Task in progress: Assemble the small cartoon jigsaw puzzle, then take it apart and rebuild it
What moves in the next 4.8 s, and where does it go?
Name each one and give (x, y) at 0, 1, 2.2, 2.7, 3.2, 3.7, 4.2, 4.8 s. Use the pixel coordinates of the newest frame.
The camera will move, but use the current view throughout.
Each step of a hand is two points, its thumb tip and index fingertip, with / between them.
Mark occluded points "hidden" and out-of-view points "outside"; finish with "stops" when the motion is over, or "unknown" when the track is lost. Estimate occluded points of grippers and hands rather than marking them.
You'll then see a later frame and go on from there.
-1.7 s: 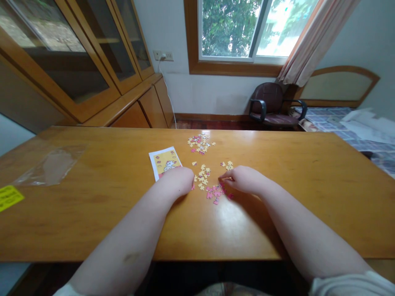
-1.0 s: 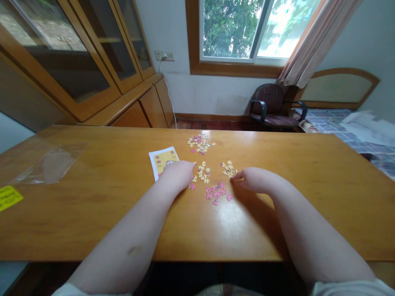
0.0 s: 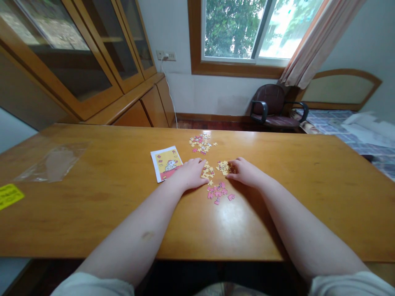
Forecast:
pile of yellow puzzle pieces: (209, 172) (214, 168) (215, 167) (218, 165) stops
pink puzzle piece: (193, 186) (193, 186) (193, 186) (193, 186) (193, 186) (193, 186) (193, 186) (200, 176)
left hand: (208, 180)/(206, 166) (191, 159)/(196, 157) (215, 174)/(215, 159) (219, 170)/(219, 158) (224, 166)/(222, 154) (193, 174)/(200, 169) (194, 184)/(197, 182) (202, 178)/(204, 175)
right hand: (227, 176)/(228, 167) (231, 163)/(229, 159) (217, 173)/(217, 156) (218, 170)/(218, 156) (221, 167)/(221, 154) (240, 171)/(239, 166) (230, 175)/(227, 174) (224, 179)/(223, 180)

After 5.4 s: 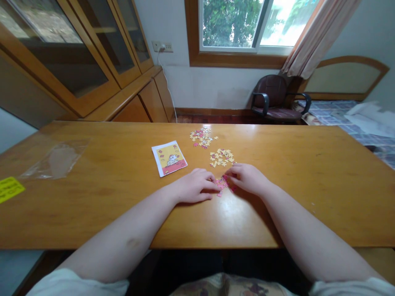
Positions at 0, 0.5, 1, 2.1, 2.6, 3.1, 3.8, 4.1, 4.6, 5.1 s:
left hand: (213, 198)/(220, 194) (216, 203)/(220, 196) (213, 199)/(213, 196) (202, 190)/(202, 189) (203, 192)/(203, 190) (205, 191)/(209, 191) (204, 185)/(212, 183) (204, 182)/(210, 182) (198, 170)/(200, 172) (197, 168)/(198, 166)
right hand: (228, 176)/(226, 178) (226, 175)/(225, 177) (227, 174)/(225, 176) (234, 193)/(231, 192) (238, 192)/(233, 190) (236, 192)/(230, 190) (228, 184)/(224, 186) (226, 186)/(222, 185) (231, 181)/(229, 182) (228, 184)/(226, 184)

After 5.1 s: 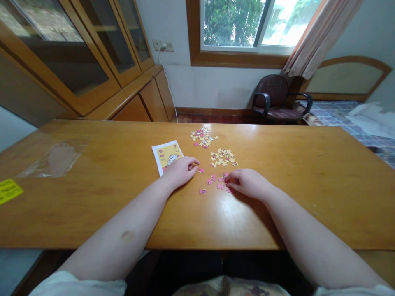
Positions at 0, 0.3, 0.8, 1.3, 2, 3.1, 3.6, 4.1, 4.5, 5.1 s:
pink puzzle piece: (201, 170) (201, 171) (201, 172) (201, 173) (203, 182) (202, 187) stops
left hand: (197, 167)/(199, 166) (199, 170)/(202, 169) (201, 173)/(202, 172) (201, 174)/(203, 171) (205, 180)/(203, 181) (205, 185)/(203, 185) (205, 184)/(203, 184) (203, 184)/(202, 185) (203, 184)/(201, 184) (205, 179)/(210, 179)
right hand: (228, 184)/(226, 184) (230, 179)/(231, 181) (218, 200)/(214, 196) (211, 211)/(204, 193) stops

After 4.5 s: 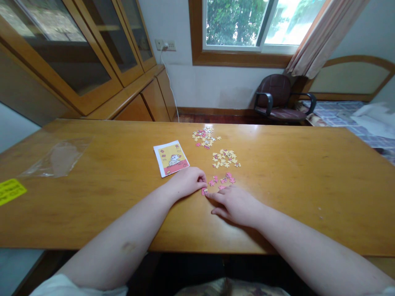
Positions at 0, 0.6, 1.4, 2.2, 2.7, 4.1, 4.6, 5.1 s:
pink puzzle piece: (215, 178) (215, 178) (208, 173) hidden hidden (207, 174) stops
left hand: (205, 185)/(203, 185) (208, 180)/(212, 180) (206, 175)/(210, 170) (208, 176)/(210, 177) (213, 186)/(214, 187) (204, 180)/(202, 182) stops
right hand: (214, 212)/(206, 195) (212, 211)/(207, 195) (211, 210)/(207, 198) (225, 179)/(224, 180) (217, 187)/(217, 188) (211, 210)/(206, 196) (211, 209)/(206, 196) (211, 203)/(208, 190)

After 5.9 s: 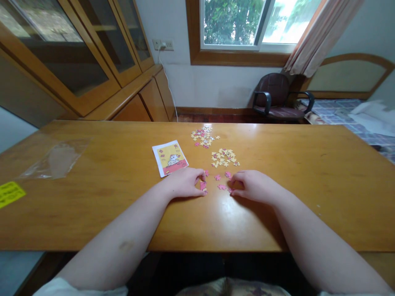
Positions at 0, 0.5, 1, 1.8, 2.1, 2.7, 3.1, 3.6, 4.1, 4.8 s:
pink puzzle piece: (228, 174) (228, 174) (228, 174) (229, 175) (231, 178) (229, 190) (229, 190) (230, 191) (230, 191) hidden
left hand: (205, 193)/(204, 183) (208, 183)/(207, 182) (254, 238)/(252, 218) (245, 225)/(239, 206) (245, 226)/(238, 207) (245, 225)/(238, 206) (245, 226)/(238, 205) (245, 225)/(238, 206) stops
right hand: (232, 191)/(232, 187) (235, 176)/(233, 178) (236, 171)/(231, 172) (229, 175)/(227, 174) (230, 178)/(229, 178) (230, 189)/(227, 186) (230, 188)/(226, 185) (233, 185)/(223, 188) (236, 186)/(228, 191) (221, 180)/(213, 171)

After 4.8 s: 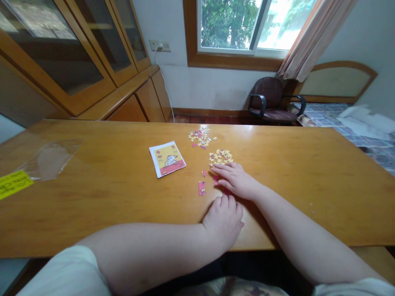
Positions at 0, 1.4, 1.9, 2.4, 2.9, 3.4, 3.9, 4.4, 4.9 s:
pink puzzle piece: (204, 173) (224, 185) (225, 185) (225, 185) (225, 183) (224, 182) hidden hidden hidden
left hand: (242, 222)/(235, 208) (241, 222)/(234, 206) (241, 223)/(234, 206) (242, 223)/(235, 205) (242, 223)/(234, 206) (242, 223)/(234, 205) (226, 202)/(220, 196) (218, 188)/(210, 182) (202, 175)/(203, 176)
right hand: (218, 181)/(210, 172) (227, 184)/(223, 186) (227, 183)/(223, 184) (228, 181)/(224, 183) (229, 177)/(226, 180) (229, 174)/(228, 176) (227, 181)/(225, 180) (227, 187)/(227, 180) (226, 175)/(223, 176)

